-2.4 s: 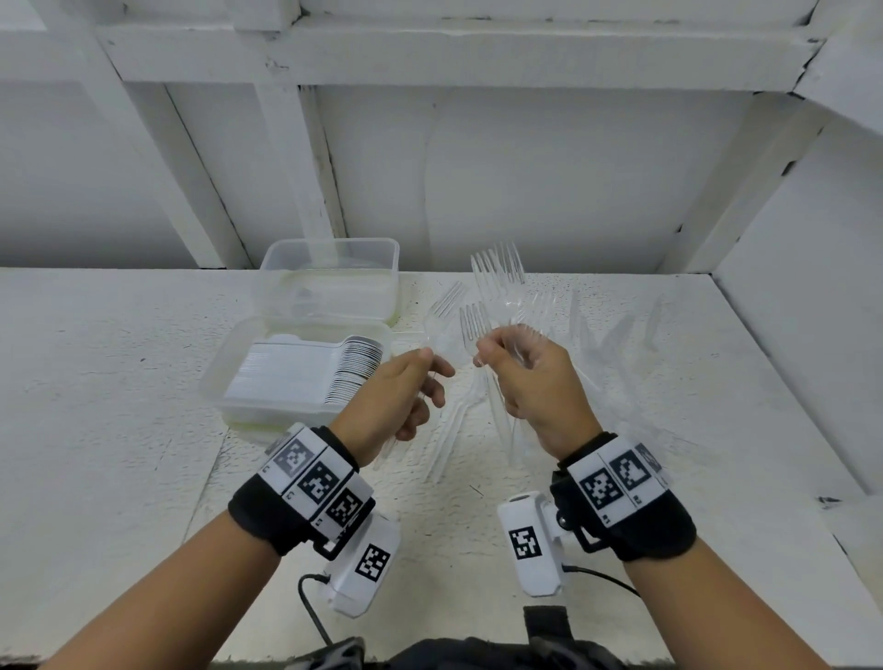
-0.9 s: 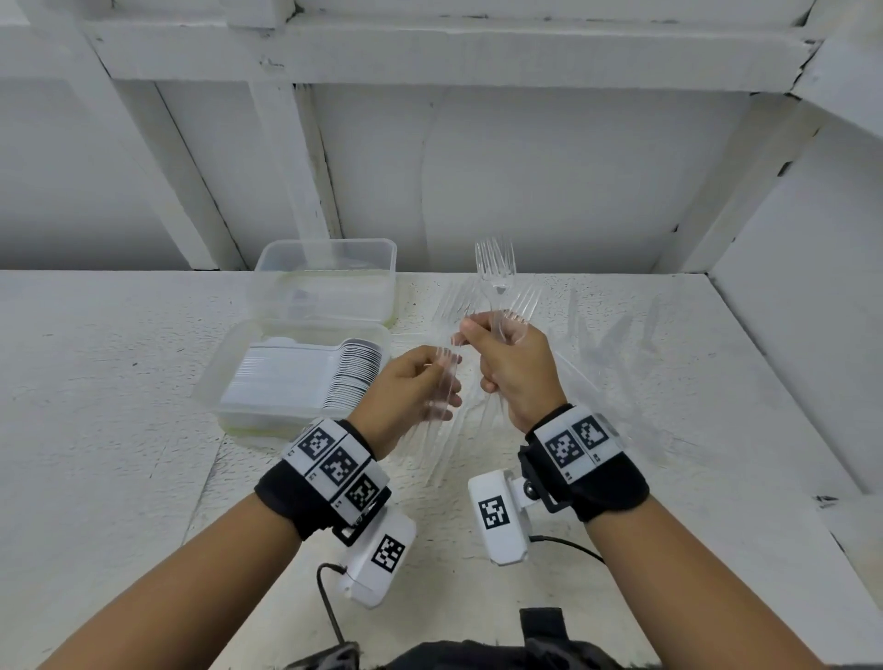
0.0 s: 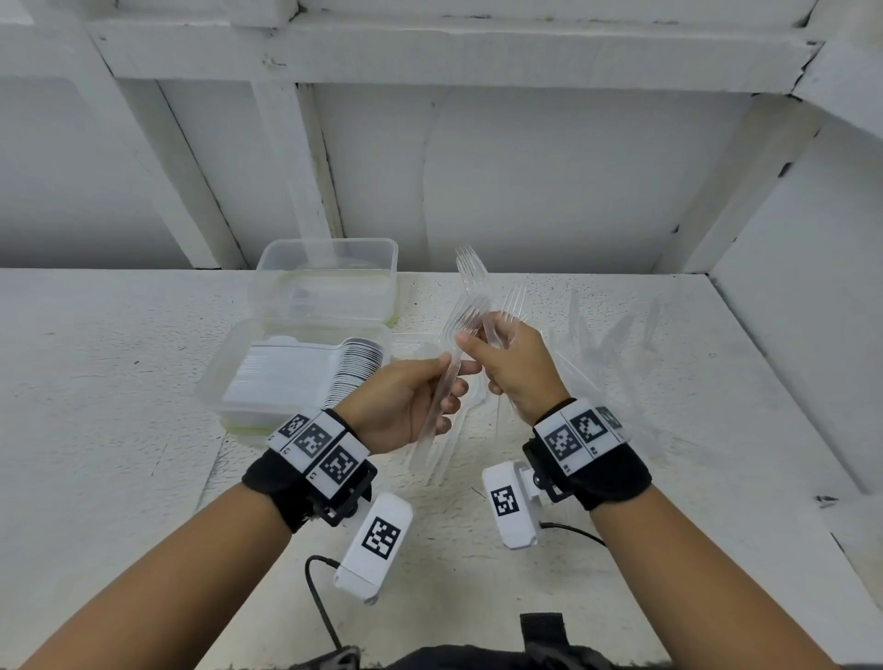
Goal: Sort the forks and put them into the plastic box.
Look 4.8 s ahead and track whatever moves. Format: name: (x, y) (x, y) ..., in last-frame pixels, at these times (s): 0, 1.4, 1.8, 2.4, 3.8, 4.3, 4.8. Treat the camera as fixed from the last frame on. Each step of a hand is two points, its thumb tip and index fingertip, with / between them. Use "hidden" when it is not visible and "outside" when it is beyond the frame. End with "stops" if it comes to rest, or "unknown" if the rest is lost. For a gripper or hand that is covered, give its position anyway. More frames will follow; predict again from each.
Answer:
bunch of clear plastic forks: (469, 332) (450, 340) (448, 354) (449, 379) (368, 311) (323, 229) (311, 276)
left hand: (456, 357)/(482, 370) (457, 346)/(470, 362) (456, 348)/(466, 355) (461, 362)/(463, 352) (382, 295)/(393, 298) (263, 236)/(263, 250) (260, 272)/(264, 281)
right hand: (458, 331)/(463, 330) (465, 331)/(459, 327) (477, 327)/(469, 314) (481, 340)/(480, 318) (380, 327)/(383, 292) (354, 237)/(361, 230) (338, 275)/(339, 272)

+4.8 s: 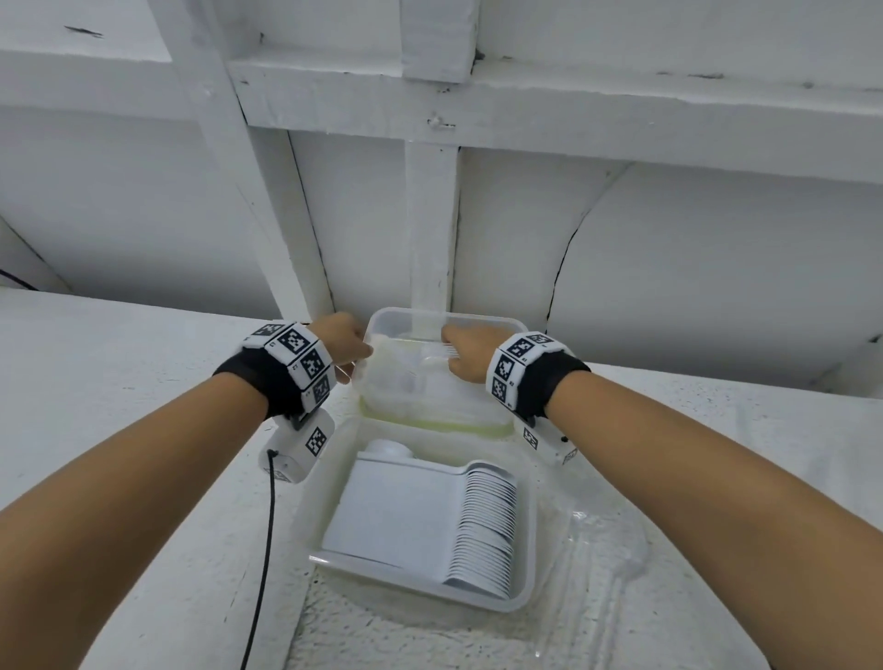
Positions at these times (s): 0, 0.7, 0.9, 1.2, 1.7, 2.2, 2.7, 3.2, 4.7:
bunch of clear plastic forks: hidden hidden hidden hidden hidden (656, 602) (656, 602) (665, 596) (737, 540)
left hand: (366, 349)/(367, 356) (367, 349)/(366, 356) (369, 324)/(362, 334) (470, 344)/(473, 341) (625, 600)/(619, 577) (586, 597)/(578, 555) (582, 586)/(582, 602) (605, 575)/(576, 562) (586, 563)/(575, 554)
right hand: (452, 358)/(451, 351) (455, 360)/(432, 353) (466, 346)/(440, 329) (573, 422)/(540, 405) (625, 611)/(611, 600) (664, 623)/(661, 591) (690, 584)/(699, 540) (652, 599)/(687, 631) (737, 528)/(727, 542)

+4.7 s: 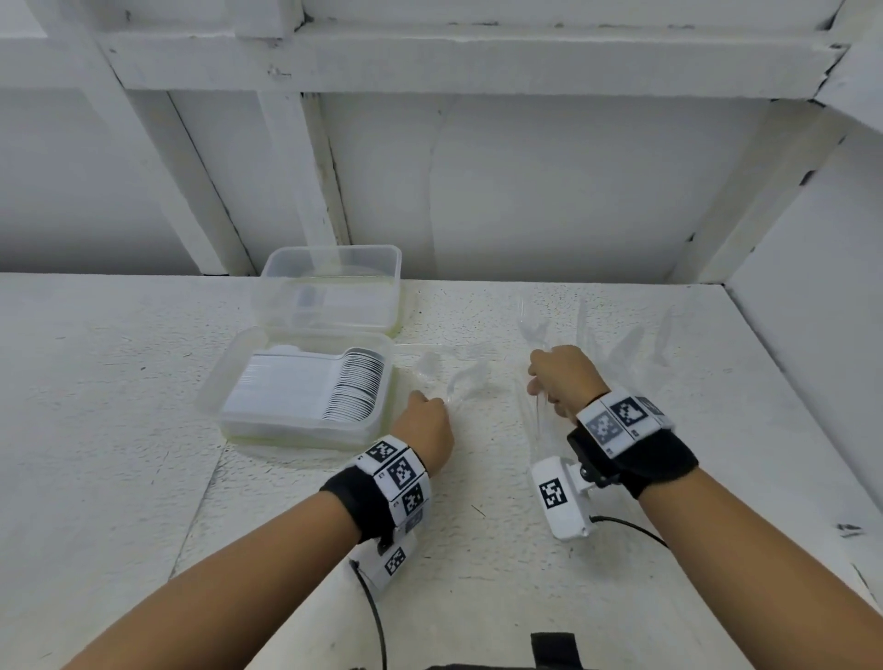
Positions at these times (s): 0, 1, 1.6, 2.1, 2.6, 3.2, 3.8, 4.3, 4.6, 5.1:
bunch of clear plastic forks: (535, 370) (521, 336) (507, 324) (503, 322) (454, 357) (455, 384) (452, 385) (449, 382) (414, 348) (354, 280)
left hand: (439, 411)/(438, 413) (464, 408)/(465, 423) (457, 367)/(482, 387) (461, 370)/(474, 380) (461, 357)/(478, 363) (460, 360)/(470, 359) (460, 364)/(469, 364) (455, 359)/(472, 360) (417, 320)/(423, 318) (367, 294)/(380, 305)
right hand: (539, 364)/(530, 374) (495, 339)/(497, 350) (470, 331)/(491, 332) (491, 319)/(499, 317) (467, 346)/(456, 339) (485, 343)/(480, 330) (482, 342)/(463, 342) (474, 334)/(447, 341) (432, 356)/(442, 326) (383, 314)/(393, 303)

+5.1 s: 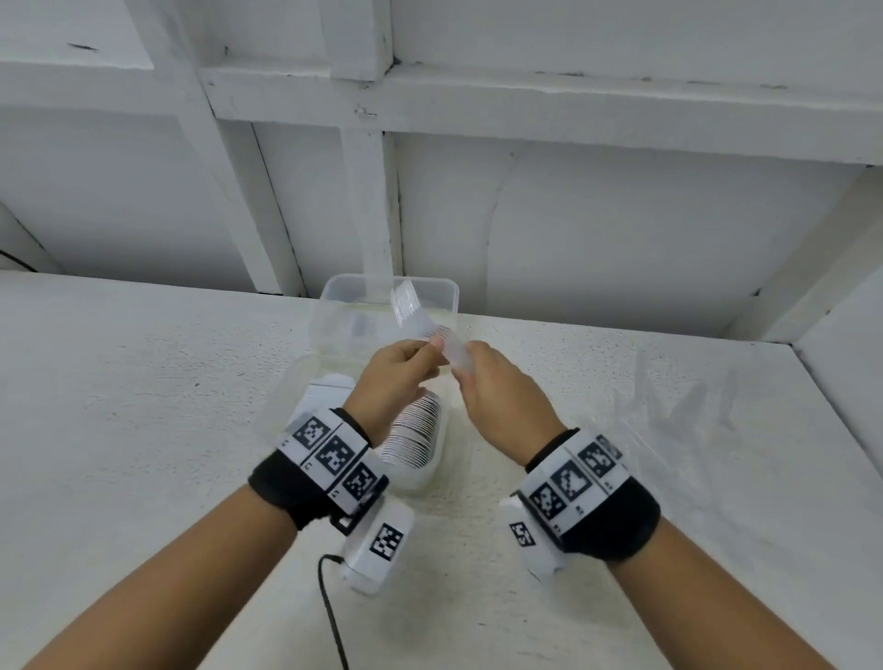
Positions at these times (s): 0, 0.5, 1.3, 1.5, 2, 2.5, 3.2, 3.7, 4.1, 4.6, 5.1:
bunch of clear plastic forks: (430, 326) (376, 275) (368, 315) (374, 322) (374, 322) hidden hidden hidden hidden hidden hidden
bunch of clear plastic forks: hidden hidden hidden hidden hidden hidden (495, 392) (494, 392) (533, 359) (604, 364) (608, 420)
left hand: (437, 337)/(448, 349) (318, 291)/(312, 298) (321, 309)/(323, 317) (321, 309)/(320, 317) (351, 256)/(354, 268) (530, 439)/(528, 420) (486, 453)/(476, 416) (487, 445)/(487, 434) (491, 455)/(487, 452) (484, 444)/(475, 438) (499, 445)/(493, 449)
right hand: (452, 359)/(458, 347) (410, 277)/(414, 272) (408, 308)/(408, 312) (409, 309)/(407, 318) (460, 306)/(447, 299) (553, 419)/(539, 408) (536, 375)/(526, 375) (533, 405)/(533, 398) (560, 327)/(561, 328) (591, 342)/(576, 326) (608, 444)/(618, 453)

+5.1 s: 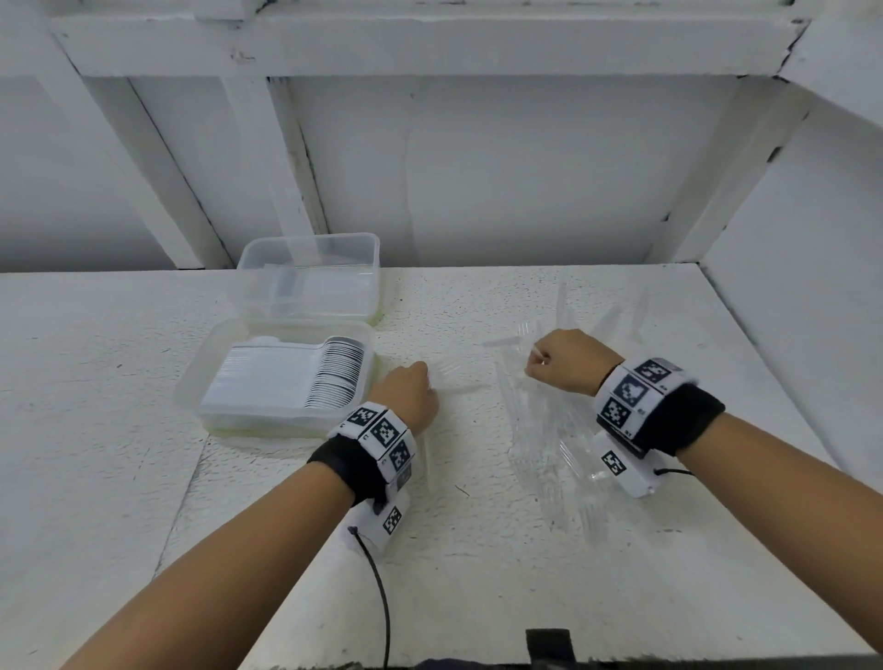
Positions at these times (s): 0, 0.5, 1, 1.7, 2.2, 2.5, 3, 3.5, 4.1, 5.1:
bunch of clear plastic forks: (524, 345) (499, 365) (524, 313) (562, 333) (537, 348) (513, 360) (506, 332) (483, 304) (472, 301) (469, 306)
left hand: (426, 382)/(421, 387) (432, 375)/(434, 383) (438, 362)/(439, 373) (506, 374)/(488, 385) (474, 376)/(460, 383) (451, 365)/(441, 375) (434, 346)/(441, 356) (420, 319)/(434, 347) (402, 325)/(421, 341) (443, 354)/(448, 362)
right hand: (525, 367)/(537, 375) (500, 394)/(519, 388) (513, 331)/(493, 336) (558, 345)/(566, 353) (528, 354)/(542, 363) (505, 375)/(520, 364) (491, 331)/(481, 332) (453, 312)/(456, 322) (445, 319)/(451, 324) (440, 307)/(440, 319)

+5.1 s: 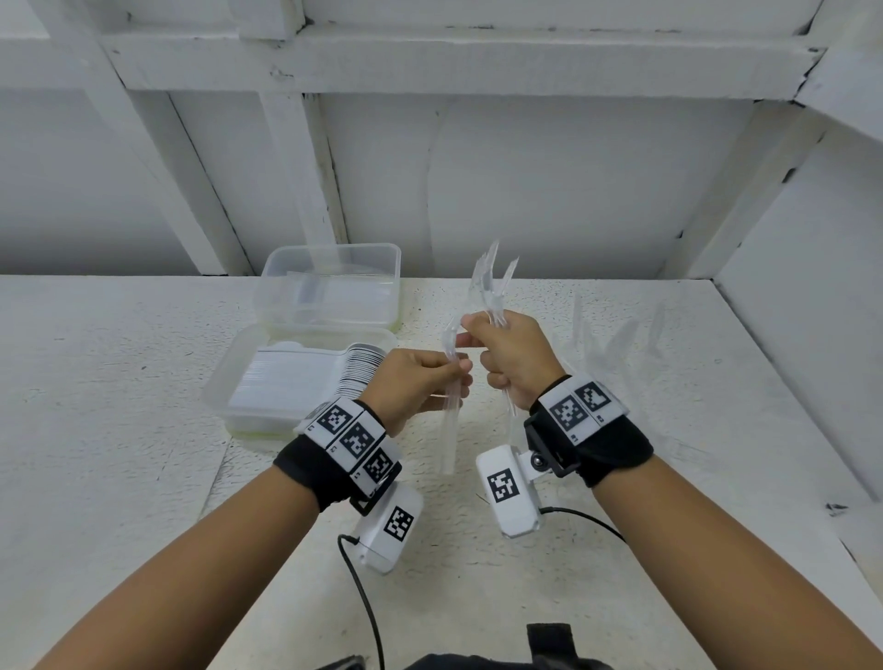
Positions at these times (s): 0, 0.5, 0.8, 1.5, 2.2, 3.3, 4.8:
bunch of clear plastic forks: (495, 315) (487, 322) (458, 365) (454, 372) (456, 377) (435, 385) (321, 279)
left hand: (469, 362)/(473, 370) (456, 347)/(463, 351) (460, 347)/(473, 355) (455, 341)/(472, 343) (458, 345)/(472, 350) (453, 387)/(459, 396) (263, 267)/(260, 282)
right hand: (467, 316)/(466, 327) (479, 331)/(473, 337) (462, 334)/(454, 346) (467, 336)/(456, 334) (461, 334)/(449, 331) (462, 363)/(435, 346) (343, 272)/(344, 265)

